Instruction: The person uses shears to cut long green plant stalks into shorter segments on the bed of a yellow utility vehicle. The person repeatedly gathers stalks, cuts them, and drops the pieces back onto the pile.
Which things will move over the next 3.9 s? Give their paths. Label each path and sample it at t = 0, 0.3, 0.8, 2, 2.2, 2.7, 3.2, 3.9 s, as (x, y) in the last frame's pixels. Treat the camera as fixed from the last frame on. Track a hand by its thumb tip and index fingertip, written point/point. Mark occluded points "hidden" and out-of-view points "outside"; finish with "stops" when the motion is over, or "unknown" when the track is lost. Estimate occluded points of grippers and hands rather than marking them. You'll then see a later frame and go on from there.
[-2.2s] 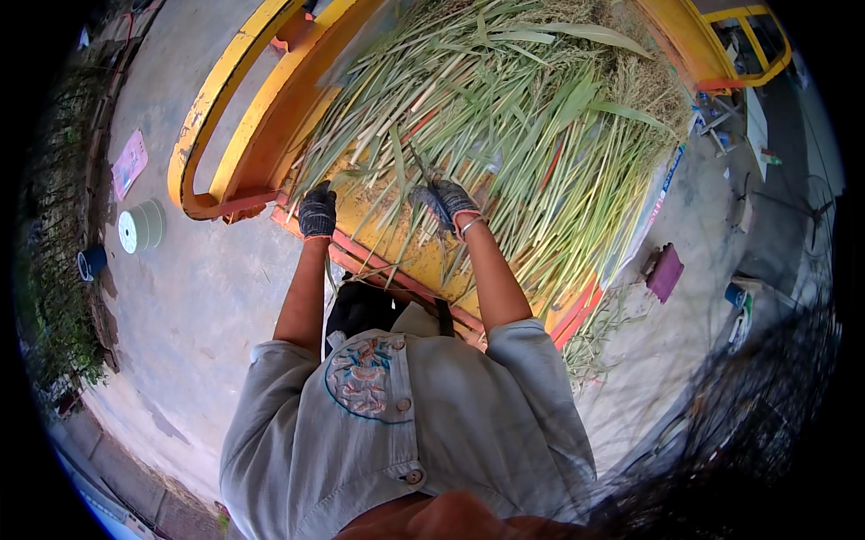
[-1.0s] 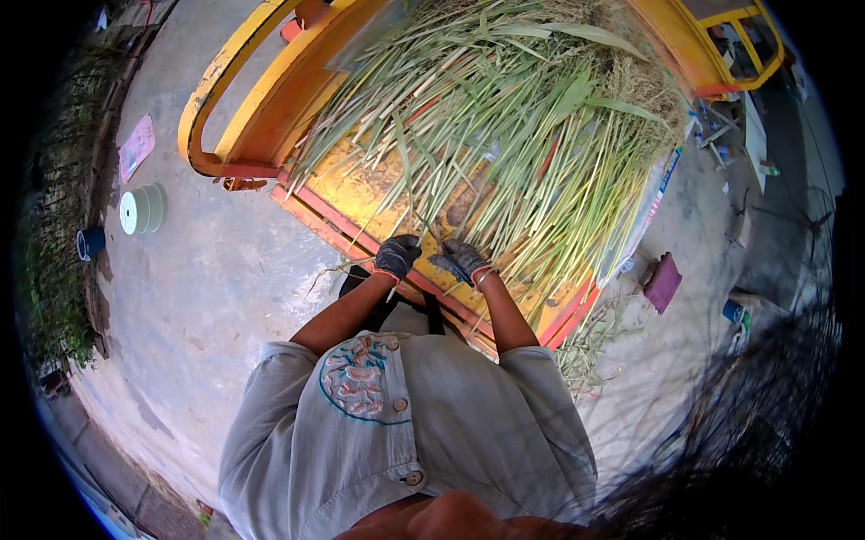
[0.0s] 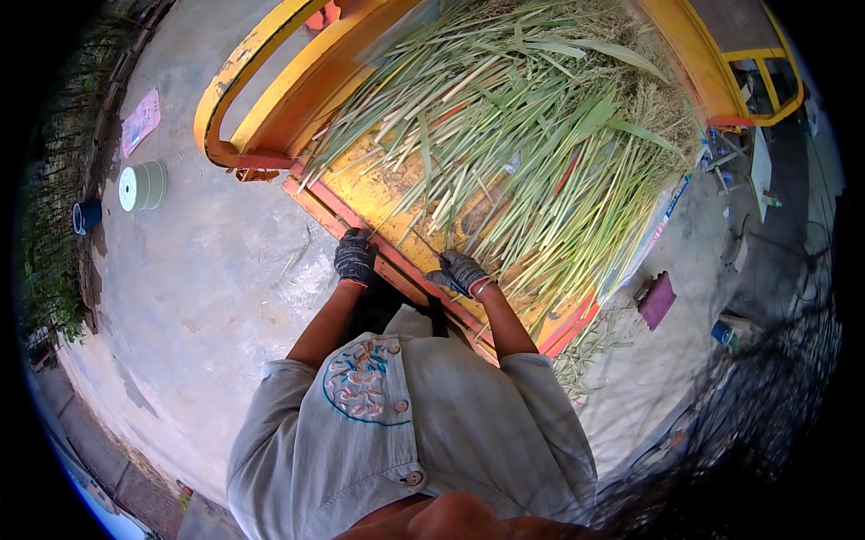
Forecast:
dark metal shears: (446, 256) (442, 226) (476, 202) (452, 212) (440, 213) (441, 220) (452, 217) (456, 222)
left hand: (372, 245)/(367, 235) (385, 225)/(386, 219) (437, 180)/(431, 173) (394, 168)/(389, 175) (400, 185)/(399, 190) (422, 209)/(420, 214) (349, 186)/(347, 181) (425, 198)/(430, 193)
right hand: (429, 279)/(444, 265) (430, 238)/(440, 239) (464, 213)/(468, 211) (445, 220)/(449, 222) (432, 228)/(441, 227) (433, 231)/(445, 225) (440, 233)/(455, 228) (448, 238)/(457, 232)

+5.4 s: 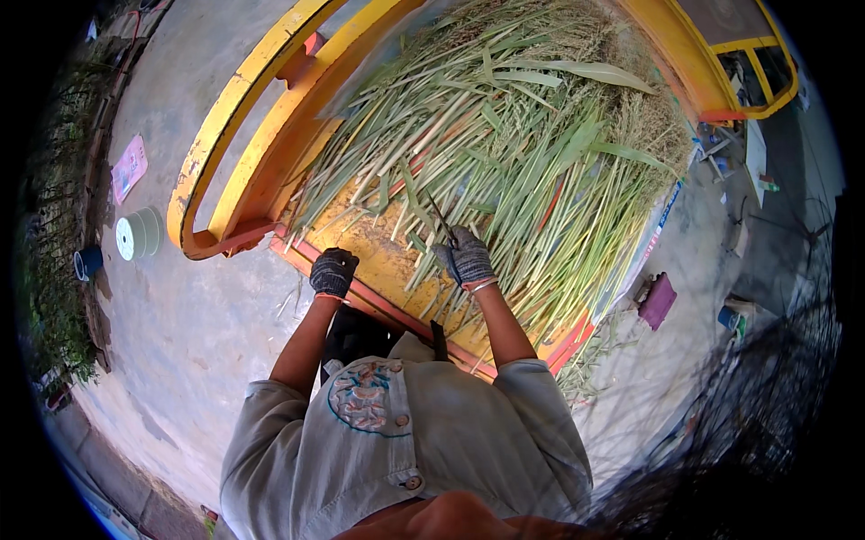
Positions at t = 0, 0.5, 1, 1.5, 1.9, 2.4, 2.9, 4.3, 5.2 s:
dark metal shears: (446, 229) (455, 223) (455, 264) (462, 277) (454, 251) (452, 213) (458, 219) (448, 247) (463, 257)
left hand: (355, 261)/(349, 257) (394, 227)/(391, 223) (427, 265)/(424, 267) (415, 263)/(413, 266) (328, 274)/(315, 250) (416, 193)/(409, 184) (421, 194)/(409, 189) (428, 248)/(431, 261) (353, 298)/(350, 289)
right hand: (435, 246)/(451, 239) (448, 236)/(466, 235) (446, 263)/(443, 271) (454, 294)/(463, 287) (447, 270)/(451, 266) (439, 218)/(453, 235) (445, 225)/(457, 233) (452, 268)/(463, 262) (462, 271)/(467, 269)

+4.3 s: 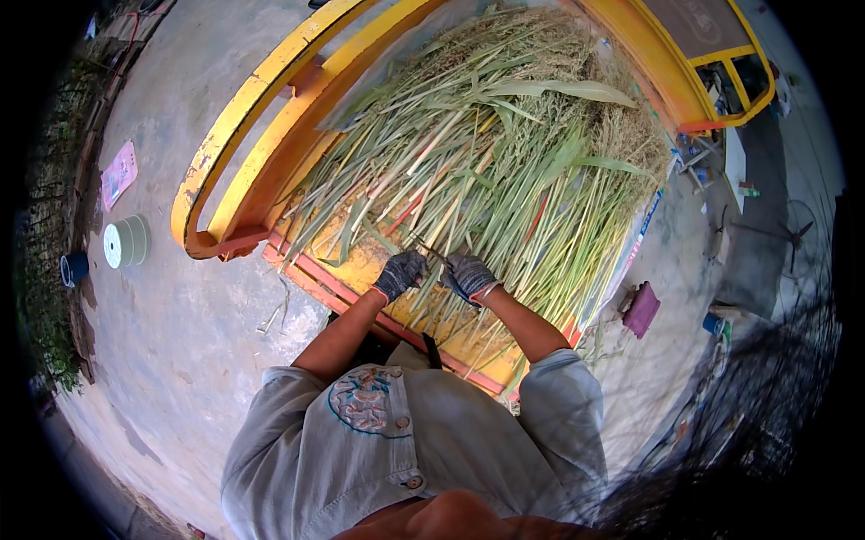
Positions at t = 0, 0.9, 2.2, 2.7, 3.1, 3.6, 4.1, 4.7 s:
dark metal shears: (439, 256) (453, 267) (424, 269) (442, 260) (443, 269) (416, 264) (417, 277) (410, 273)
left hand: (420, 257)/(422, 270) (345, 308)/(341, 299) (393, 282)/(387, 276) (389, 216)/(382, 209) (399, 221)/(391, 219) (384, 255)/(382, 255) (386, 261)/(379, 260) (391, 267)/(385, 265)
right hand: (443, 277)/(454, 271) (452, 280)/(457, 279) (418, 284)/(432, 278) (433, 279)/(441, 275) (435, 288)/(446, 284) (411, 281)/(422, 274) (409, 298)/(421, 290) (403, 288)/(414, 282)

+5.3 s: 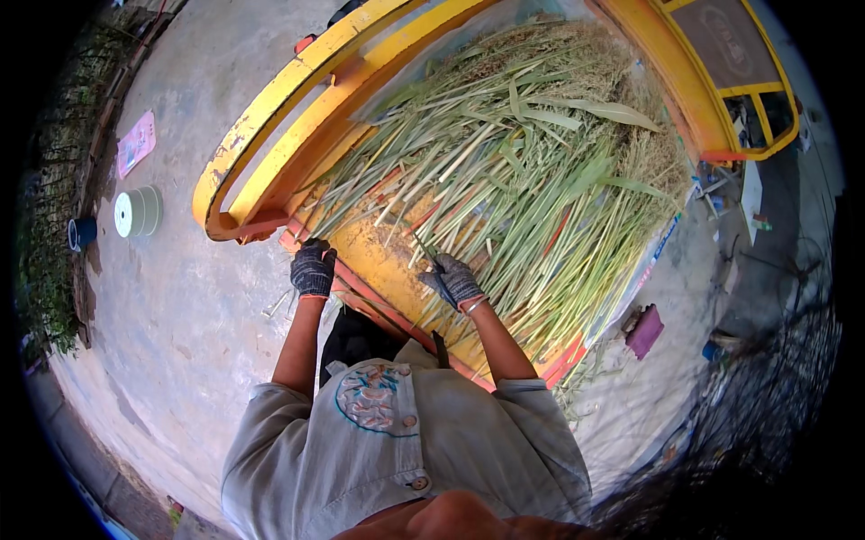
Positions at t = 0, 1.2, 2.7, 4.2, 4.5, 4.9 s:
dark metal shears: (431, 262) (445, 249) (459, 270) (419, 237) (412, 243) (423, 247)
long green plant stalk: hidden (458, 182) hidden (432, 178) (438, 182) (446, 190)
left hand: (335, 250)/(327, 246) (417, 230)/(409, 221) (360, 286)/(352, 271) (387, 219)/(378, 213) (396, 230)/(390, 232) (400, 239)/(398, 237)
right hand: (420, 275)/(435, 263) (444, 260)/(447, 264) (452, 283)/(458, 284) (411, 249)/(427, 247) (406, 255)/(418, 256) (419, 262)/(429, 254)

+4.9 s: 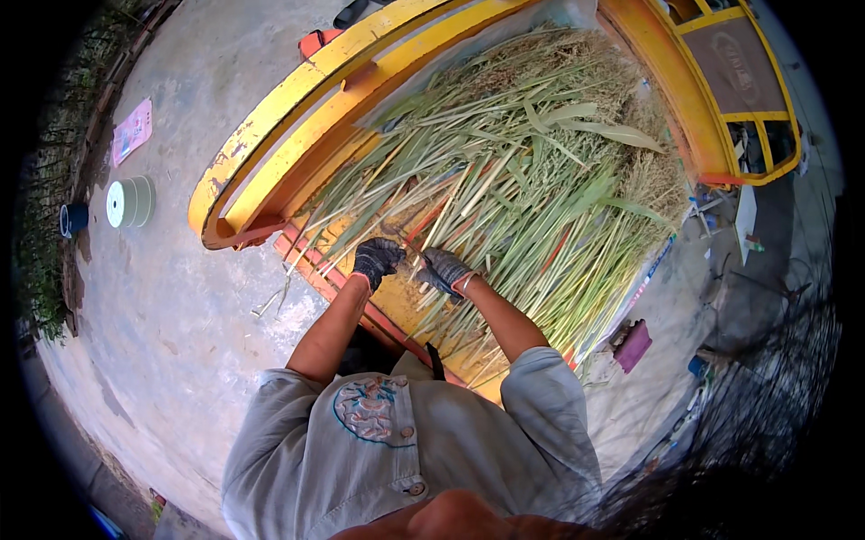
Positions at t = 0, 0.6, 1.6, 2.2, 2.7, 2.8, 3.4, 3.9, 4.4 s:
dark metal shears: (422, 259) (431, 276) (412, 240) (413, 264) (408, 258) (407, 258) (435, 297) (451, 256) (444, 220)
long green plant stalk: hidden hidden (405, 184) (431, 196) (443, 207) (442, 207) hidden hidden hidden
left hand: (399, 251)/(398, 248) (364, 238)/(352, 226) (374, 222)/(365, 214) (380, 237)/(371, 237) (398, 252)/(393, 257) (399, 254)/(394, 259) (344, 231)/(331, 223) (432, 253)/(429, 237) (382, 247)/(371, 228)
right hand: (418, 275)/(428, 267) (422, 298)/(432, 289) (403, 254)/(418, 251) (403, 278)/(422, 279) (407, 278)/(419, 270) (410, 279)/(421, 272) (426, 315)/(437, 304) (436, 273)/(448, 258) (436, 220)/(438, 228)

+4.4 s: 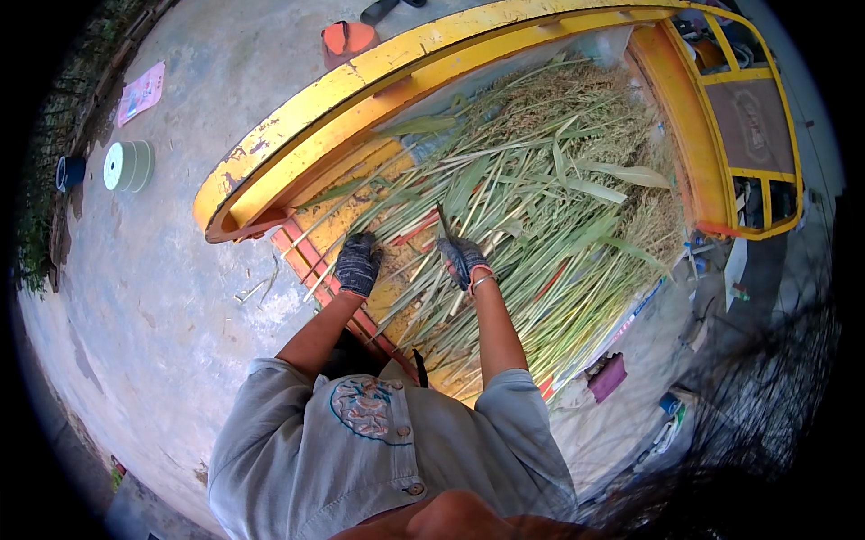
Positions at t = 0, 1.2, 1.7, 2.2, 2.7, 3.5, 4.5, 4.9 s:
dark metal shears: (447, 238) (463, 248) (461, 243) (459, 244) (344, 296) (395, 311) (426, 307) (429, 326)
long green plant stalk: (368, 220) (368, 220) (368, 220) (368, 220) (369, 231) (354, 214) (377, 183) (389, 172)
left hand: (383, 256)/(374, 236) (271, 268)/(272, 269) (296, 241)/(301, 245) (294, 237)/(296, 240) (315, 296)/(315, 295) (283, 310)/(256, 294) (319, 253)/(321, 237) (306, 207)/(337, 217)
right hand: (441, 237)/(441, 244) (454, 256)/(457, 255) (451, 253)/(456, 250) (449, 255)/(451, 252) (338, 320)/(352, 296) (387, 331)/(396, 319) (411, 321)/(427, 308) (416, 340)/(431, 327)

